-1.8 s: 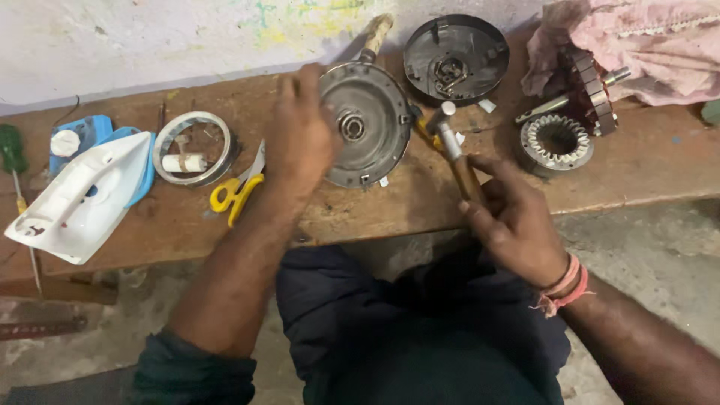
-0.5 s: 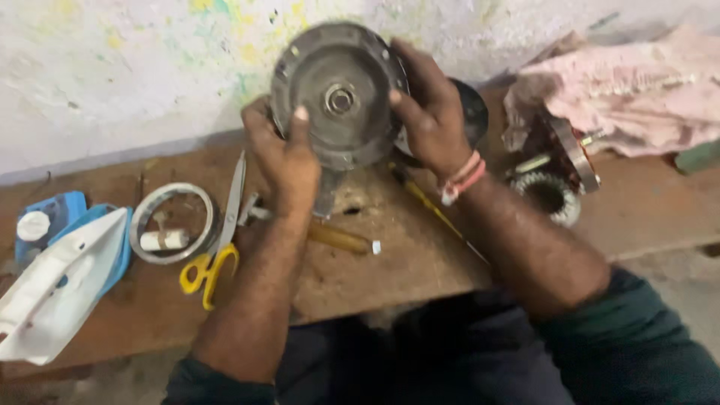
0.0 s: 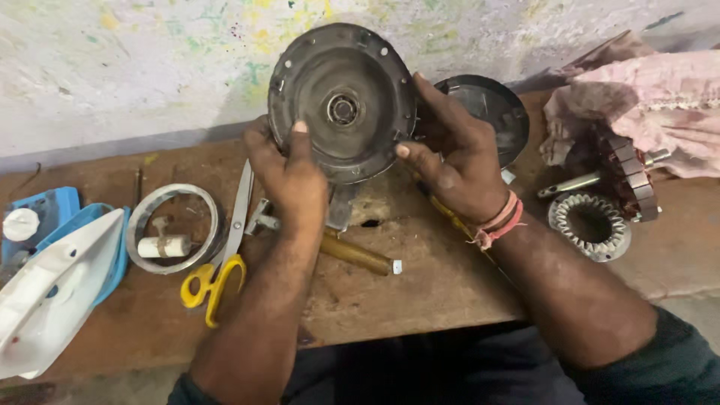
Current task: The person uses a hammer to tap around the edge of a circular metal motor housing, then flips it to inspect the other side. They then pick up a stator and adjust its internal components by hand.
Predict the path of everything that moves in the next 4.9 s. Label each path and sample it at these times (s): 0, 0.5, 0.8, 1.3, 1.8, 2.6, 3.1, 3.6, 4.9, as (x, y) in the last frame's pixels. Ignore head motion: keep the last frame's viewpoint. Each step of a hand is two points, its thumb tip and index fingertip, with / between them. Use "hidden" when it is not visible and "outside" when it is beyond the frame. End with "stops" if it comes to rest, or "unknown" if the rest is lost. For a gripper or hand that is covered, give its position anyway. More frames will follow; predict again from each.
grey round motor housing with bearing: (342, 105) (372, 105) (374, 103) (378, 103) (388, 112) (387, 130) (366, 111) (362, 98) (352, 114)
left hand: (300, 126)/(281, 117) (298, 132)/(313, 118) (299, 132)/(316, 120) (306, 130)/(316, 117) (311, 129)/(329, 110) (308, 129)/(323, 123) (291, 132)/(309, 108) (297, 133)/(314, 114) (312, 131)/(310, 120)
right hand: (405, 149)/(419, 80) (431, 132)/(444, 73) (434, 128)/(448, 69) (438, 131)/(449, 70) (448, 127)/(453, 69) (450, 132)/(451, 71) (446, 123)/(436, 80) (421, 140)/(436, 72) (416, 146)/(426, 95)

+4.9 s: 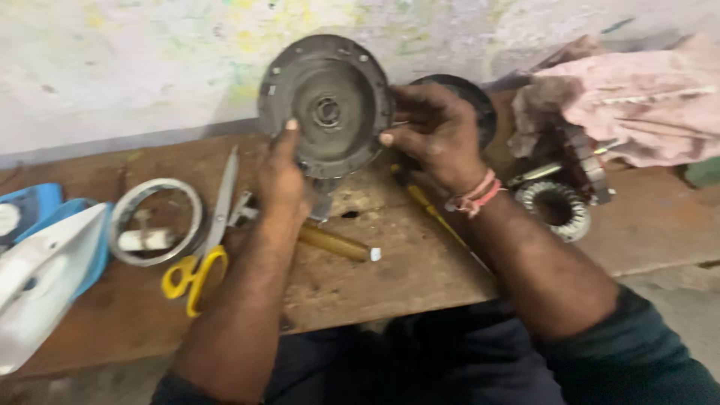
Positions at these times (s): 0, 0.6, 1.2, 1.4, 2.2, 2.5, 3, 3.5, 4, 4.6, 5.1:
grey round motor housing with bearing: (326, 107) (323, 105) (293, 102) (280, 101) (334, 171) (338, 167) (345, 165) (344, 164) (341, 166) (348, 166) (341, 167)
hammer with wooden handle: (308, 234) (308, 234) (303, 236) (308, 231) (467, 238) (441, 231) (430, 239) (437, 231) (436, 224) (436, 241) (430, 239)
left hand: (289, 123)/(288, 115) (286, 124)/(289, 109) (265, 114)/(257, 103) (248, 110)/(242, 98) (314, 154)/(306, 121) (316, 153)/(315, 101) (320, 157)/(316, 99) (317, 159)/(311, 102) (315, 158)/(311, 102) (318, 159)/(314, 103) (321, 161)/(314, 104)
right hand: (386, 135)/(393, 89) (386, 138)/(391, 87) (325, 280)/(301, 237) (346, 265)/(327, 232) (513, 307)/(499, 256) (473, 286)/(464, 238) (471, 285)/(431, 237) (467, 285)/(447, 244) (464, 284)/(451, 237) (459, 281)/(434, 235) (457, 291)/(436, 252)

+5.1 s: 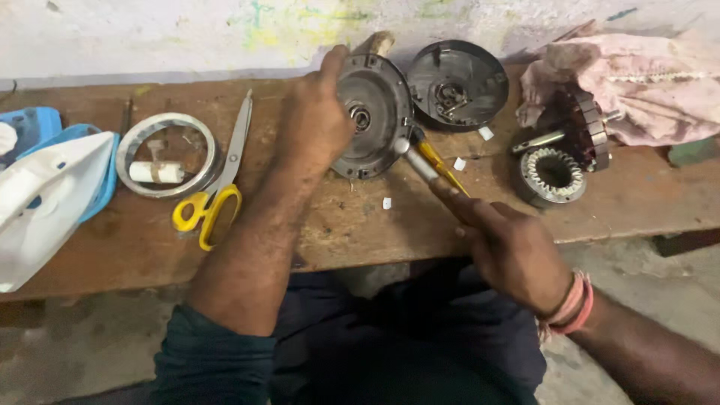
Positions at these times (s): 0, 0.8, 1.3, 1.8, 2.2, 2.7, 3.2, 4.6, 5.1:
grey round motor housing with bearing: (361, 116) (367, 116) (366, 116) (371, 116) (370, 116) (372, 116) (368, 114) (377, 117) (379, 116)
hammer with wooden handle: (442, 188) (445, 184) (443, 191) (448, 191) (437, 201) (466, 177) (459, 174) (444, 194) (472, 176)
left hand: (342, 108)/(343, 49) (342, 110)/(346, 48) (346, 108)/(347, 48) (341, 103)/(351, 48) (341, 102)/(351, 49) (348, 96)/(342, 57) (350, 92)/(342, 49) (350, 100)/(351, 52) (350, 99)/(352, 51)
right hand: (467, 232)/(452, 194) (466, 226)/(455, 186) (462, 232)/(451, 191) (458, 232)/(452, 196) (456, 232)/(448, 198) (465, 228)/(480, 179) (463, 226)/(474, 181) (471, 239)/(468, 202) (482, 230)/(479, 194)

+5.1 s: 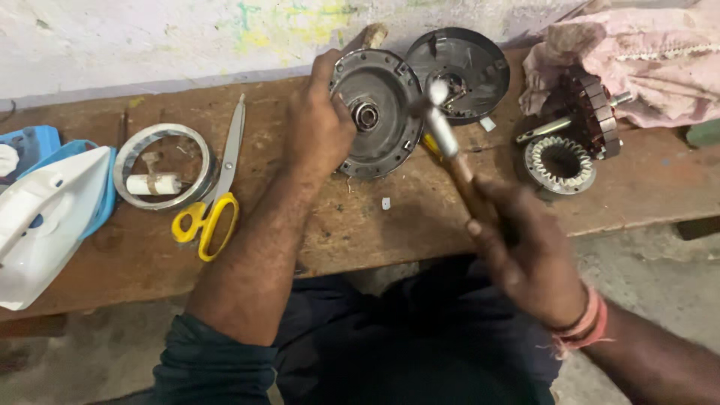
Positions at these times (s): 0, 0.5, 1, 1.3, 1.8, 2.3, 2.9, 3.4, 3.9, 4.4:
grey round motor housing with bearing: (368, 114) (366, 113) (366, 115) (366, 112) (367, 111) (369, 110) (365, 110) (182, 32) (196, 33) (236, 37)
hammer with wooden handle: (462, 171) (461, 172) (437, 194) (448, 179) (451, 175) (436, 190) (430, 189) (332, 208) (287, 177) (287, 177)
left hand: (337, 98)/(335, 49) (339, 102)/(333, 53) (336, 99)/(333, 53) (336, 98)/(331, 56) (336, 97)/(332, 53) (338, 98)/(331, 51) (331, 101)/(321, 58) (164, 63)/(124, 44) (172, 58)/(134, 33) (200, 54)/(169, 26)
right hand: (476, 225)/(470, 189) (479, 229)/(483, 185) (465, 234)/(460, 202) (471, 230)/(472, 191) (464, 227)/(465, 200) (446, 235)/(442, 201) (453, 236)/(449, 198) (365, 247)/(343, 227) (356, 189)/(346, 161) (462, 126)/(458, 96)

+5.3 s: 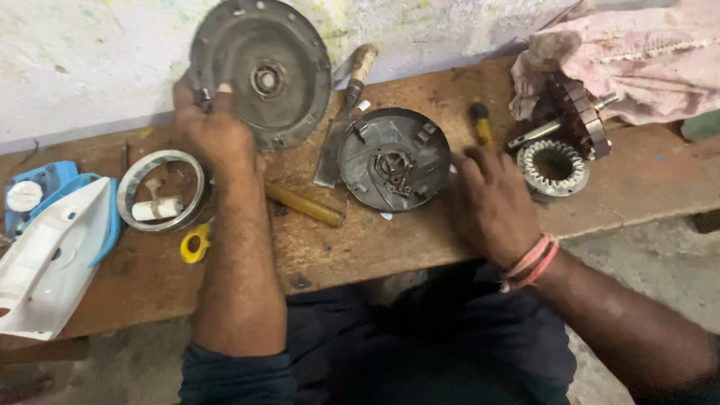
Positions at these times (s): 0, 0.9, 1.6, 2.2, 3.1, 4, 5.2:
grey round motor housing with bearing: (261, 75) (412, 97) (386, 116) (390, 140) (387, 151) (390, 151) (393, 147)
black round housing bowl with screws: (394, 160) (394, 160) (394, 160) (394, 160) (394, 160) (394, 160) (400, 177)
yellow screwdriver with black cap: (487, 144) (501, 124) stops
left hand: (227, 84)/(204, 62) (362, 127)/(364, 80) (342, 121)/(342, 91) (345, 141)/(337, 138) (344, 144)/(334, 136) (348, 139)/(339, 128) (368, 206)/(345, 115)
right hand: (459, 184)/(458, 158) (460, 49)/(437, 65) (431, 82)/(426, 69) (435, 107)/(430, 98) (438, 135)/(430, 112) (439, 140)/(435, 114) (437, 194)/(427, 106)

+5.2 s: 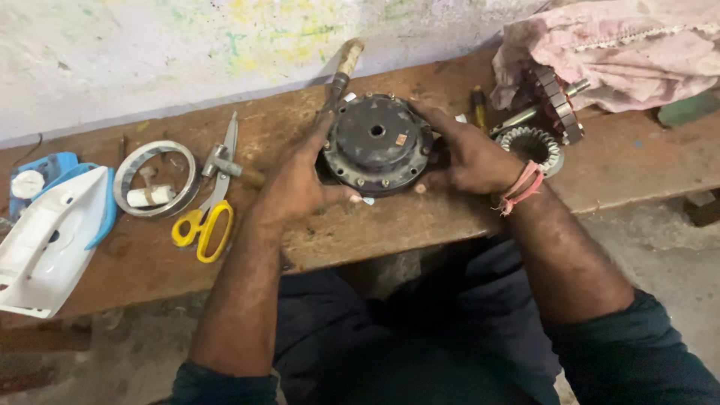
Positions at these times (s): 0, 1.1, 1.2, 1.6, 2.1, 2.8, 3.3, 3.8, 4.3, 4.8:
left hand: (354, 199)/(330, 110) (354, 198)/(326, 114) (354, 200)/(326, 116) (352, 203)/(332, 120) (353, 200)/(332, 120) (351, 199)/(329, 116) (348, 198)/(328, 120) (346, 199)/(328, 126) (348, 198)/(329, 129) (348, 200)/(328, 134)
right hand: (421, 188)/(410, 100) (415, 189)/(410, 105) (414, 189)/(409, 105) (414, 190)/(409, 107) (416, 187)/(411, 105) (416, 187)/(421, 107) (415, 188)/(419, 110) (416, 188)/(417, 113) (417, 188)/(418, 115) (421, 188)/(424, 115)

